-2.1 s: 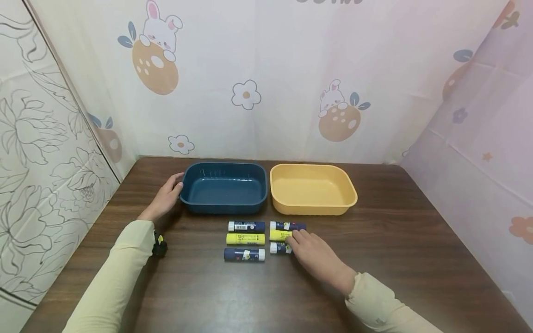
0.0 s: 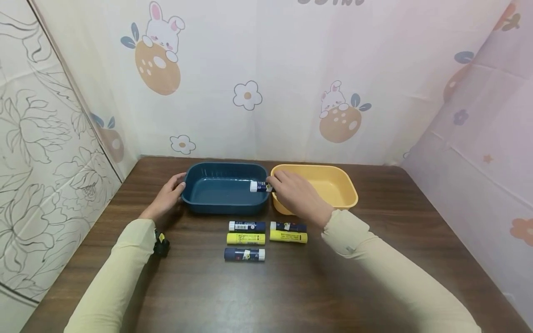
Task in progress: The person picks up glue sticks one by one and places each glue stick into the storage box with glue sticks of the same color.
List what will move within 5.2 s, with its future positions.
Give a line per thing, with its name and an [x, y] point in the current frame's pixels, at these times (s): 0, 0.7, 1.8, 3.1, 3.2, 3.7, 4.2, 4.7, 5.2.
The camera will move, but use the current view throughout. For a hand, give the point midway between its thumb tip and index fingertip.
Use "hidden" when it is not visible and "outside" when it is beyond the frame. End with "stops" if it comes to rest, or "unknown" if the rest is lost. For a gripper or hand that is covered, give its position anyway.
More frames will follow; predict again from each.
navy glue stick with white end: [266, 187] [250, 176] [243, 182] stops
right hand: [279, 188] [263, 178] [254, 180] [273, 193] [278, 201] [291, 233] [296, 239] stops

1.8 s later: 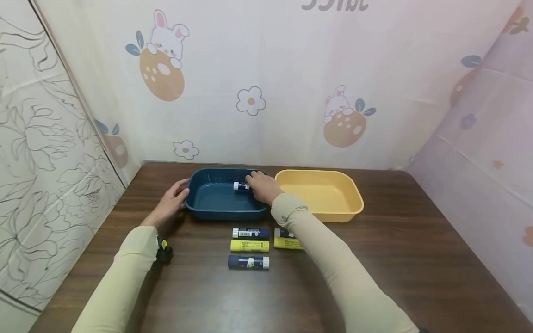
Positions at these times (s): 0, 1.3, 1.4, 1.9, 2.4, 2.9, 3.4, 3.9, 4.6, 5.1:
yellow glue stick: [290, 243] [290, 243] [290, 243] [290, 243] [293, 243] [292, 245] [292, 246] [295, 239] [307, 205] [317, 189]
right hand: [257, 186] [277, 199] [282, 207] [296, 240] [301, 245] [301, 243] [301, 244] [306, 238] [322, 207] [330, 190]

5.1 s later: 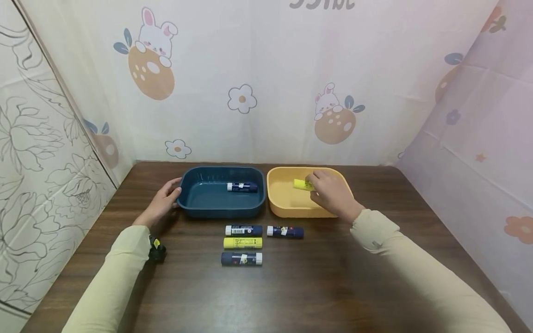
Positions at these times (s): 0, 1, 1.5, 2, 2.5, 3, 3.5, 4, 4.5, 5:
navy glue stick with white end: [285, 232] [285, 232] [285, 232] [285, 232] [285, 232] [285, 232] [284, 232] [283, 232] [281, 230] [269, 214]
right hand: [320, 187] [324, 189] [324, 190] [326, 184] [310, 191] [290, 214] [288, 233] [289, 234] [289, 231] [280, 213]

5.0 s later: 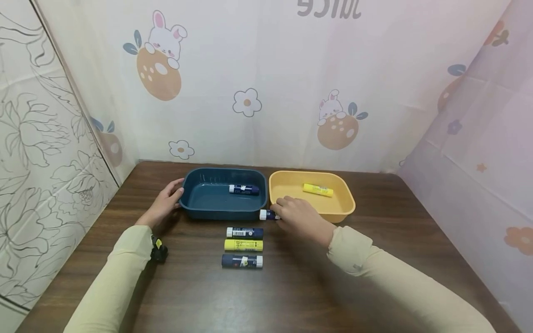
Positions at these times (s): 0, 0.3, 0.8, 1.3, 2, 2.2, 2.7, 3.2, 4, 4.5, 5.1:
navy glue stick with white end: [274, 216] [263, 206] [251, 195] [242, 189] [240, 195] [241, 196] [241, 199] stops
right hand: [282, 215] [271, 206] [259, 195] [252, 190] [247, 194] [247, 196] [247, 199] [248, 195] [257, 229] [255, 234] [256, 233]

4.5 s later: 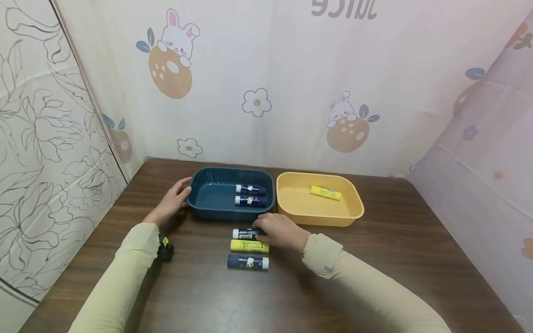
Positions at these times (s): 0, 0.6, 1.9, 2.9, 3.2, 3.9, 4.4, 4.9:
navy glue stick with barcode: [250, 234] [250, 233] [252, 194] [249, 189] [249, 190] [247, 197] stops
right hand: [262, 235] [263, 234] [265, 196] [262, 191] [262, 192] [259, 197] [262, 197] [266, 231]

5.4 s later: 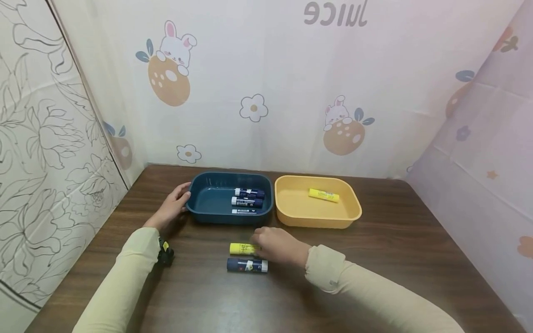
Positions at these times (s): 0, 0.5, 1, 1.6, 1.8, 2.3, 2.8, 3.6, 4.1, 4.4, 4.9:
yellow glue stick: [247, 249] [247, 249] [248, 245] [260, 219] [267, 208] [287, 194] [301, 193] [300, 197] [301, 197] [301, 194] hidden
right hand: [260, 251] [259, 252] [259, 248] [274, 222] [280, 211] [301, 198] [313, 198] [314, 200] [315, 200] [313, 194] [292, 204]

